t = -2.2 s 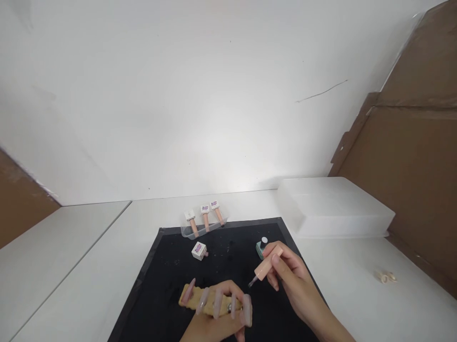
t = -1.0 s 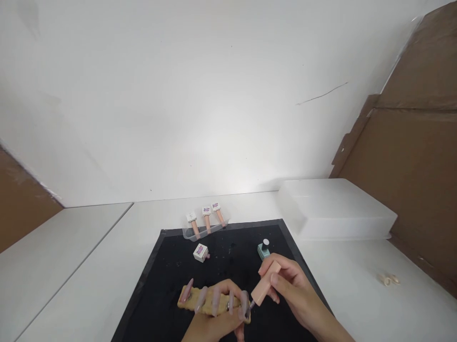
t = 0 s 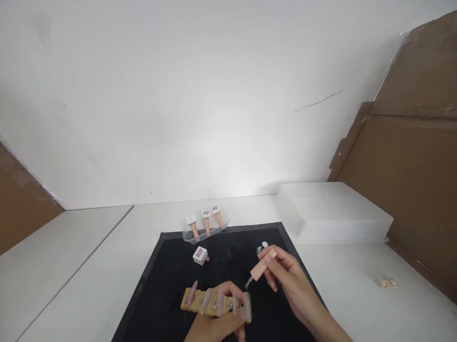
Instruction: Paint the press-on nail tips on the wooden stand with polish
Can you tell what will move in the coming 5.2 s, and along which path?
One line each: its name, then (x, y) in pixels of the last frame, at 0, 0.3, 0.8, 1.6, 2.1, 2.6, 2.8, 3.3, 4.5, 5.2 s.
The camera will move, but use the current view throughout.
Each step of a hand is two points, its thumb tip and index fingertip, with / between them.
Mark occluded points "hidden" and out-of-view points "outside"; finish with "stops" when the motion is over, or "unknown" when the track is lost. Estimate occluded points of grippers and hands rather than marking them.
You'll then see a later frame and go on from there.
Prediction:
wooden stand with press-on nail tips: (216, 305) (217, 299) (212, 305) (215, 301) (220, 301) (221, 303) (222, 302) (222, 300) (227, 303) (227, 306)
polish brush with peach cap: (261, 267) (260, 276) (263, 263) (258, 269) (260, 267) (261, 268) (261, 280) (263, 283) (263, 290) (264, 278)
left hand: (248, 308)/(244, 306) (249, 296)/(241, 295) (245, 303)/(239, 301) (249, 300)/(241, 299) (253, 303)/(245, 302) (256, 307)/(246, 305) (255, 304)/(247, 303) (254, 302)/(246, 302) (256, 305)/(250, 305) (258, 309)/(250, 309)
right hand: (265, 251)/(259, 261) (261, 256)/(256, 270) (267, 247)/(260, 259) (261, 258)/(256, 266) (261, 259)/(257, 268) (262, 258)/(256, 267) (262, 265)/(252, 275) (264, 267)/(252, 276) (260, 279)/(249, 284) (265, 265)/(252, 272)

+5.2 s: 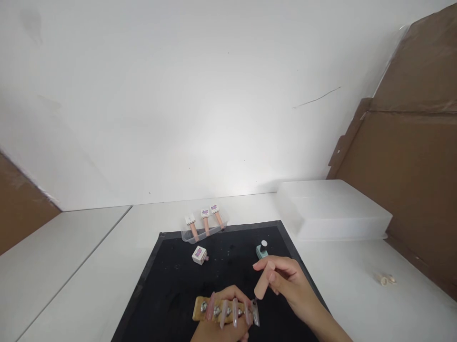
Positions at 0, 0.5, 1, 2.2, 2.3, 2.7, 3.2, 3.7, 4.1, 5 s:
wooden stand with press-on nail tips: (225, 311) (226, 311) (213, 306) (214, 308) (213, 307) (214, 303) (213, 302) (213, 306) (219, 307) (224, 313)
polish brush with peach cap: (264, 282) (260, 278) (267, 274) (258, 270) (258, 269) (261, 281) (261, 283) (265, 275) (264, 286) (264, 288)
left hand: (257, 313)/(249, 313) (256, 313)/(249, 314) (247, 307)/(239, 307) (247, 313)/(241, 310) (246, 310)/(241, 310) (246, 304)/(241, 304) (246, 303)/(241, 302) (247, 308)/(241, 308) (254, 309)/(247, 306) (249, 310)/(250, 309)
right hand: (264, 268)/(251, 275) (259, 267)/(252, 274) (272, 246)/(263, 266) (270, 251)/(258, 263) (270, 253)/(262, 265) (261, 266)/(259, 278) (259, 270)/(258, 281) (267, 264)/(264, 274) (258, 276)/(260, 292) (254, 284)/(270, 301)

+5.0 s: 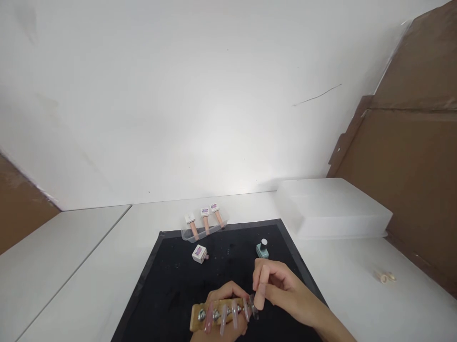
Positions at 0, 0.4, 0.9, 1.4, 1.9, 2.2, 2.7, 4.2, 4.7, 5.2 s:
polish brush with peach cap: (261, 289) (262, 275) (260, 291) (261, 275) (260, 288) (261, 275) (260, 290) (262, 292) (263, 272) (261, 282)
right hand: (252, 285)/(268, 303) (255, 268)/(263, 288) (253, 289)/(267, 306) (255, 269)/(263, 289) (252, 285)/(266, 305) (255, 269)/(261, 290) (253, 288)/(265, 309) (256, 291)/(270, 308) (258, 266)/(262, 287) (253, 275)/(264, 294)

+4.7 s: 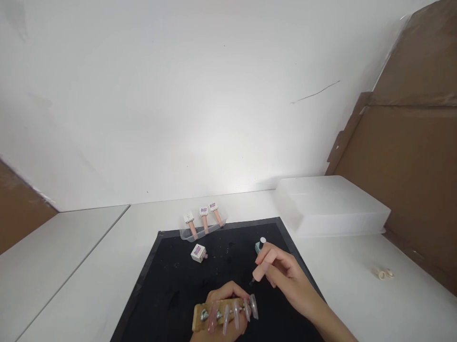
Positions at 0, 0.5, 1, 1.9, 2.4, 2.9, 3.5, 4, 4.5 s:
wooden stand with press-on nail tips: (224, 313) (221, 307) (216, 304) (213, 298) stops
polish brush with peach cap: (264, 268) (261, 278) (264, 282) (258, 280) (263, 268) (258, 273) (259, 281) (262, 278) (263, 275)
left hand: (250, 308)/(248, 307) (253, 309)/(248, 309) (252, 307)/(244, 306) (246, 300)/(240, 302) (244, 305)/(238, 308) (245, 302)/(240, 305) stops
right hand: (258, 261)/(262, 282) (253, 271)/(264, 290) (259, 270)/(260, 285) (258, 270)/(255, 280) (263, 256)/(260, 266) (259, 261)/(257, 272) (259, 269)/(256, 281) (262, 267)/(260, 278) (262, 264)/(261, 276)

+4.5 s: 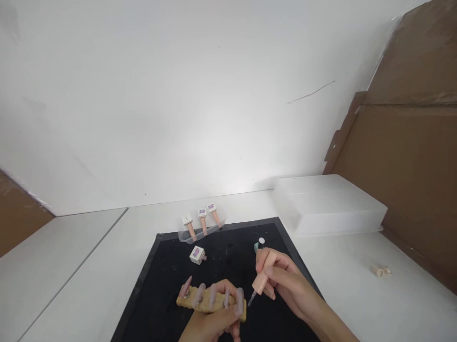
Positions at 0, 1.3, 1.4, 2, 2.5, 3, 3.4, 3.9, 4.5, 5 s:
wooden stand with press-on nail tips: (211, 301) (212, 301) (212, 301) (212, 301) (213, 301) (213, 301) (217, 303) (219, 304) stops
polish brush with peach cap: (263, 276) (261, 278) (260, 280) (260, 279) (260, 279) (258, 279) (262, 284) (262, 285) (260, 281) (262, 285)
left hand: (245, 303)/(238, 305) (246, 301)/(239, 304) (246, 299)/(239, 304) (245, 301)/(239, 303) (246, 300)/(240, 304) (246, 300)/(239, 304) (256, 306)/(245, 304) (256, 306)/(246, 306) stops
right hand: (262, 264)/(261, 277) (259, 264)/(259, 279) (259, 266)/(258, 280) (258, 265)/(258, 278) (259, 265)/(258, 279) (258, 265)/(257, 278) (256, 273)/(260, 287) (255, 275)/(261, 289) (254, 270)/(261, 286) (256, 276)/(263, 292)

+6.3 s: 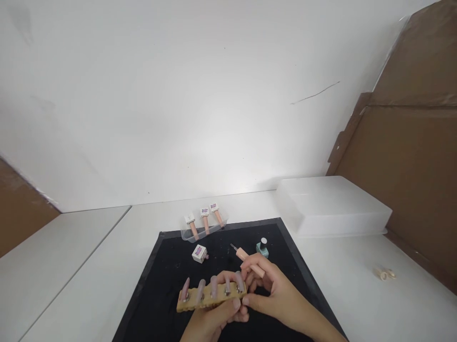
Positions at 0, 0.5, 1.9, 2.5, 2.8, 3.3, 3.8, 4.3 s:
wooden stand with press-on nail tips: (211, 295) (214, 291) (230, 305) (231, 310) (233, 308) (234, 310) (237, 310) (239, 312)
polish brush with peach cap: (248, 260) (253, 258) (264, 281) (268, 271) (266, 281) (267, 276) (263, 278) (265, 279)
left hand: (243, 296)/(242, 285) (232, 287)/(226, 281) (250, 298)/(246, 298) (251, 301)/(247, 304) (254, 300)/(250, 302) (253, 304)/(248, 306) (252, 307)/(251, 306) (253, 314)/(252, 305)
right hand: (241, 301)/(241, 276) (246, 286)/(248, 270) (257, 273)/(267, 293) (263, 262)/(270, 283) (255, 277)/(271, 296) (262, 267)/(269, 287) (253, 274)/(270, 292) (254, 276)/(272, 291)

